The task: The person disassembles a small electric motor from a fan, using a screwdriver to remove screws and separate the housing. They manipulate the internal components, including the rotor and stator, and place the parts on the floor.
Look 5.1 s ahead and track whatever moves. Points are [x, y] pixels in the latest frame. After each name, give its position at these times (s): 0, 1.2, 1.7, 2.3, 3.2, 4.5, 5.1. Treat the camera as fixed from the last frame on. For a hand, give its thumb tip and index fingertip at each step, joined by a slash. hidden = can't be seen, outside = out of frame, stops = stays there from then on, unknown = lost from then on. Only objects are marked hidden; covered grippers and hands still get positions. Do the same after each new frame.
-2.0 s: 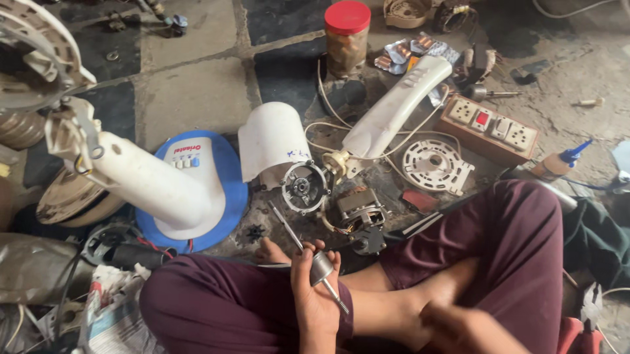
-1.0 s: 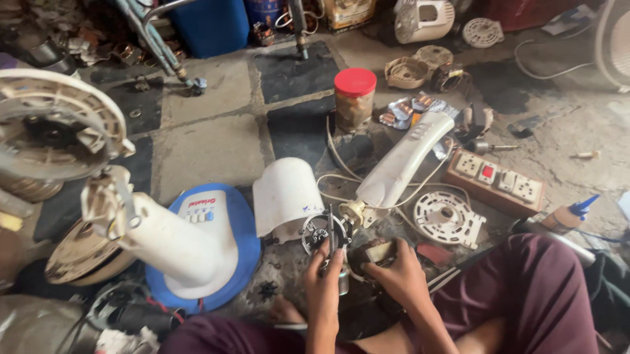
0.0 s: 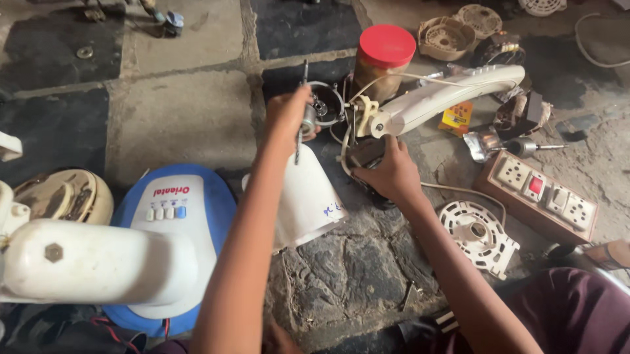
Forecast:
metal rotor with shaft: [307, 118] outside outside outside outside outside outside
dark motor stator with wires: [368, 154] [362, 174] stops
round metal motor end housing: [323, 104] [312, 113] stops
left hand: [307, 87]/[312, 102] [309, 351]/[319, 319] [322, 350]/[353, 343] [324, 350]/[356, 342] outside/[363, 350] outside outside/[360, 353]
right hand: [356, 173]/[384, 137] [580, 345]/[590, 345] [574, 343]/[594, 346] [593, 333]/[598, 325] [383, 323]/[369, 305] [382, 323]/[372, 307] [383, 320]/[372, 318]

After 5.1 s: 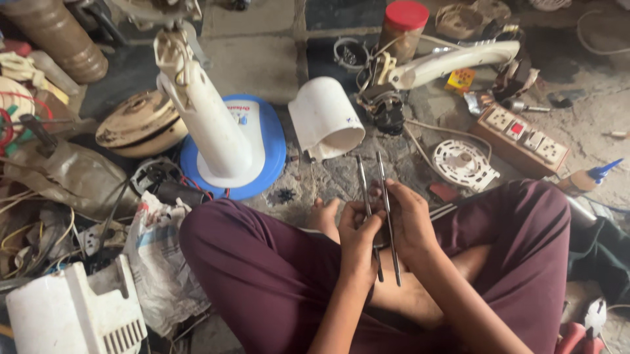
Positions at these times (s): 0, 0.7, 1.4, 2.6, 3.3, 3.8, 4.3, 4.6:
metal rotor with shaft: [374, 230] [363, 227] [404, 247] [406, 231] hidden hidden [399, 236] [404, 231]
bare steel shaft: [389, 218] [584, 278] [568, 241] stops
dark metal pipe with hexagonal hole: hidden hidden hidden outside outside [52, 341] hidden hidden
white vented plastic housing: [77, 310] [77, 310] [77, 310] [77, 310] [77, 310] [77, 310] outside outside
left hand: [382, 214]/[371, 207] [355, 211]/[360, 205] [360, 180]/[364, 179] [371, 205]/[375, 209] [344, 221]/[339, 215] outside [226, 245]/[223, 242] [278, 210]/[272, 211]
right hand: [391, 185]/[382, 187] [590, 248]/[594, 240] [408, 235]/[415, 217] [362, 234]/[360, 222] unknown

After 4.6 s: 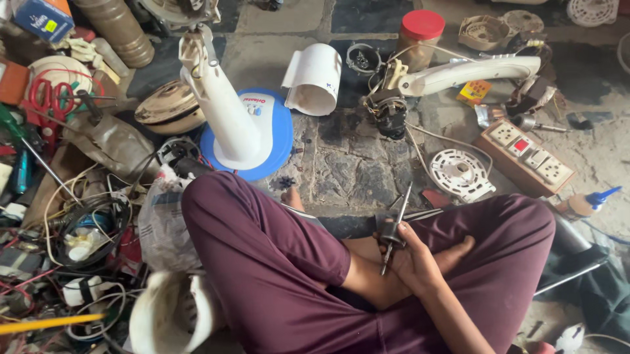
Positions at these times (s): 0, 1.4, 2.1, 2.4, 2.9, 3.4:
metal rotor with shaft: [392, 233] [449, 226] [442, 65] [400, 94] [478, 83] [387, 36]
dark metal pipe with hexagonal hole: hidden [380, 136] [389, 126] [385, 133] [387, 116] [387, 116]
left hand: [245, 171]/[240, 171] [390, 160]/[391, 150] [382, 160]/[365, 128] [381, 154]/[363, 128] [398, 142]/[375, 104] [402, 54]/[388, 15]
right hand: [403, 226]/[388, 223] [464, 232]/[454, 215] [417, 85]/[436, 60] [383, 110]/[403, 81] [508, 82]/[484, 69] [424, 174]/[406, 153]

